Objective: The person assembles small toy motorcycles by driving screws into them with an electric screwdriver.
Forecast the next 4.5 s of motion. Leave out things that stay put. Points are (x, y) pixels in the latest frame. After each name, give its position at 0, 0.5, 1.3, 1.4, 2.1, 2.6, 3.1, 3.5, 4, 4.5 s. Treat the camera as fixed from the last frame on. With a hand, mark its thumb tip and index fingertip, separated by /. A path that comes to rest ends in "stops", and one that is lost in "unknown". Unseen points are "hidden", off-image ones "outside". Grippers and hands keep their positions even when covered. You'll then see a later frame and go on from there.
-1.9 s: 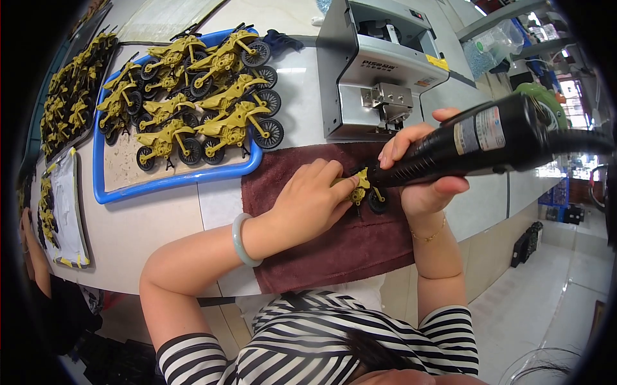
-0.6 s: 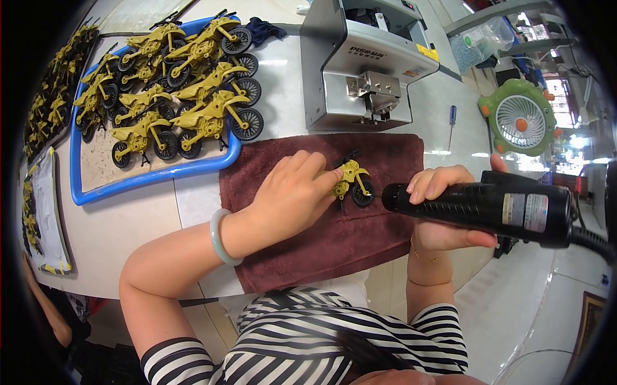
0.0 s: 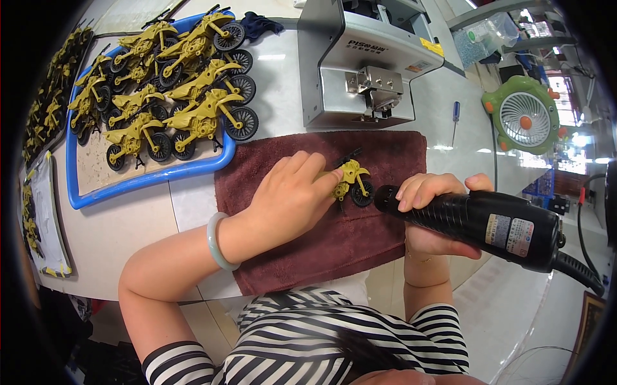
black electric screwdriver: (468, 221) (496, 85) (454, 219) (453, 228) (525, 111) (511, 80) (502, 83) (501, 84) (495, 78) (502, 88)
right hand: (473, 278)/(471, 171) (557, 143)/(517, 35) (449, 279)/(456, 151) (456, 281)/(441, 162) (570, 184)/(541, 65) (560, 134)/(517, 36) (545, 120)/(501, 37) (536, 116)/(505, 41) (540, 115)/(499, 35) (537, 126)/(510, 50)

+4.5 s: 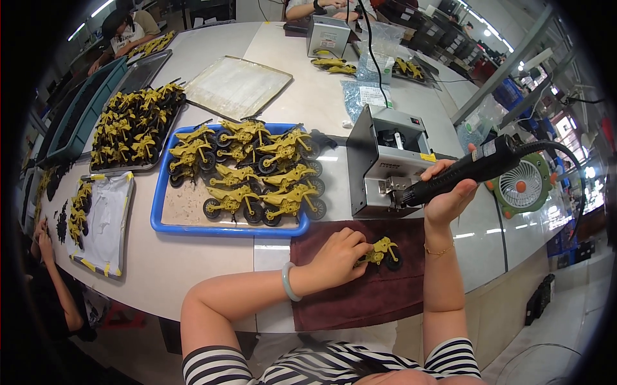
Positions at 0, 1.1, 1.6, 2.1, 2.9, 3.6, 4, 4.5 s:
black electric screwdriver: (461, 173) (468, 233) (460, 229) (424, 217) (404, 205) (454, 231) (454, 235) (492, 231)
left hand: (362, 264)/(370, 249) (362, 265)/(367, 238) (363, 257)/(367, 229) (362, 264)/(365, 232) (361, 264)/(362, 232) (370, 264)/(370, 255) (370, 269)/(365, 263) (370, 277)/(363, 271)
right hand: (476, 187)/(470, 144) (492, 265)/(473, 191) (482, 265)/(462, 185) (426, 244)/(421, 179) (413, 229)/(388, 187) (483, 248)/(460, 192) (485, 251)/(459, 197) (522, 253)/(506, 191)

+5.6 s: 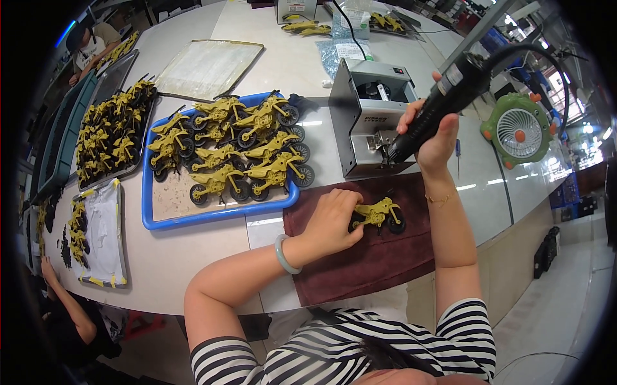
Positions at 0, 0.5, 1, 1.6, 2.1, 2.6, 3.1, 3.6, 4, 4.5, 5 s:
black electric screwdriver: (439, 108) (455, 137) (489, 150) (471, 118) (450, 115) (433, 213) (424, 222) (442, 223) (451, 165) (436, 167) (440, 165)
yellow toy motorcycle: (375, 214) (374, 213) (375, 213) (381, 212) (377, 211) (379, 210) (380, 208) (377, 210) (357, 223) (205, 349) hidden
left hand: (358, 225)/(360, 203) (359, 224)/(364, 180) (358, 228)/(364, 182) (362, 232)/(368, 195) (361, 230)/(364, 199) (361, 232)/(367, 207) (361, 230)/(366, 207) (360, 229)/(364, 209) (337, 239)/(335, 214) (194, 357)/(185, 348) (160, 161)/(158, 139)
right hand: (460, 117)/(432, 77) (470, 159)/(460, 102) (525, 179)/(506, 116) (492, 134)/(474, 85) (472, 129)/(450, 83) (450, 256)/(436, 161) (430, 253)/(415, 182) (448, 256)/(437, 174) (471, 157)/(446, 139) (456, 154)/(433, 146) (461, 154)/(438, 145)

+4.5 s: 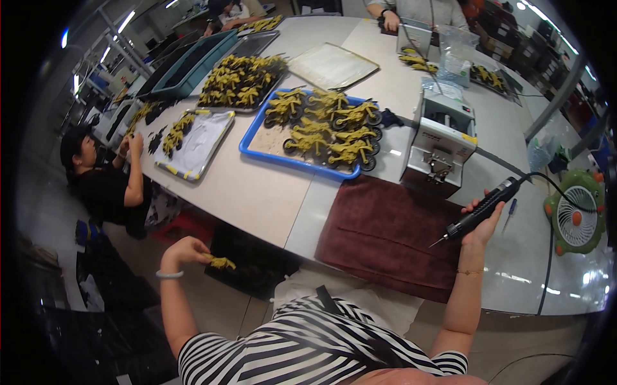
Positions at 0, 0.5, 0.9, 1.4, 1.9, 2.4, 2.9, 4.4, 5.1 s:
black electric screwdriver: (482, 210) (486, 211) (486, 215) (518, 181) (476, 130) (490, 160) (479, 130) (492, 148) (476, 212)
yellow toy motorcycle: (283, 108) (290, 106) (273, 102) (408, 222) (409, 223) (408, 224) (408, 224) (408, 216) (409, 217)
left hand: (207, 260)/(206, 252) (274, 117)/(279, 102) (271, 113)/(270, 97) (393, 229)/(405, 216) (393, 231)/(403, 219) (394, 230)/(404, 219) (393, 231)/(405, 219) (396, 225)/(405, 214) (395, 226)/(405, 215)
right hand: (503, 203)/(486, 191) (507, 206)/(491, 192) (505, 211)/(491, 197) (539, 192)/(534, 155) (481, 144)/(479, 103) (495, 168)/(504, 130) (482, 142)/(480, 110) (506, 158)/(512, 116) (480, 227)/(499, 180)

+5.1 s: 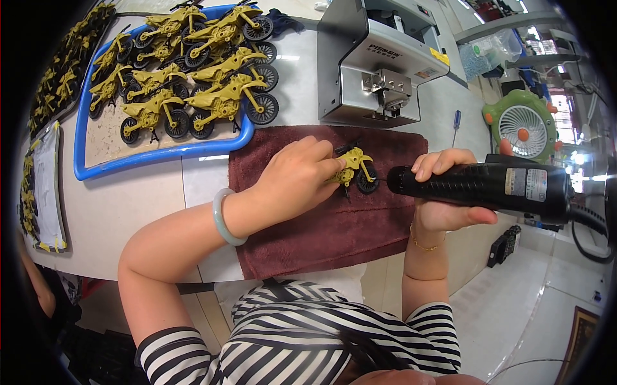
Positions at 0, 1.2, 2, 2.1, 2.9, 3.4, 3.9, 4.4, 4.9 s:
black electric screwdriver: (479, 188) (493, 83) (447, 205) (447, 206) (496, 90) (436, 204) (414, 210) (513, 114) (476, 125)
left hand: (330, 184)/(341, 166) (332, 182)/(342, 165) (332, 187)/(343, 169) (333, 187)/(343, 169) (329, 188)/(338, 162) (317, 190)/(338, 161) (319, 188)/(341, 163) (326, 202)/(335, 176) (331, 204)/(340, 176)
right hand: (501, 231)/(501, 134) (539, 119)/(509, 40) (455, 268)/(456, 149) (454, 267)/(454, 150) (542, 129)/(508, 45) (450, 276)/(457, 121) (421, 258)/(398, 125) (556, 167)/(544, 79) (529, 197)/(486, 63)

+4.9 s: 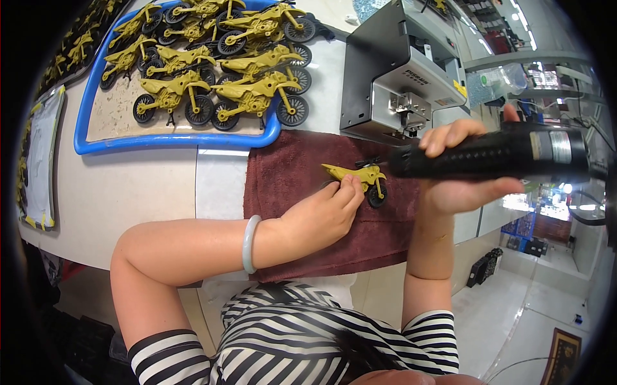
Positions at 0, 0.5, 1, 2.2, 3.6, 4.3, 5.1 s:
black electric screwdriver: (487, 156) (443, 150) (433, 140) (462, 197) (513, 114) (493, 193) (494, 170)
yellow toy motorcycle: (171, 94) (171, 94) (171, 94) (171, 94) (356, 184) stops
left hand: (338, 213)/(350, 187) (339, 220)/(345, 197) (336, 219)/(339, 202) (103, 195)/(100, 184) (340, 198)/(358, 184) stops
right hand: (525, 220)/(502, 104) (463, 198)/(425, 88) (453, 185)/(408, 86) (481, 218)/(471, 163) (527, 145)/(508, 77) (500, 236)/(480, 134) (516, 212)/(491, 119)

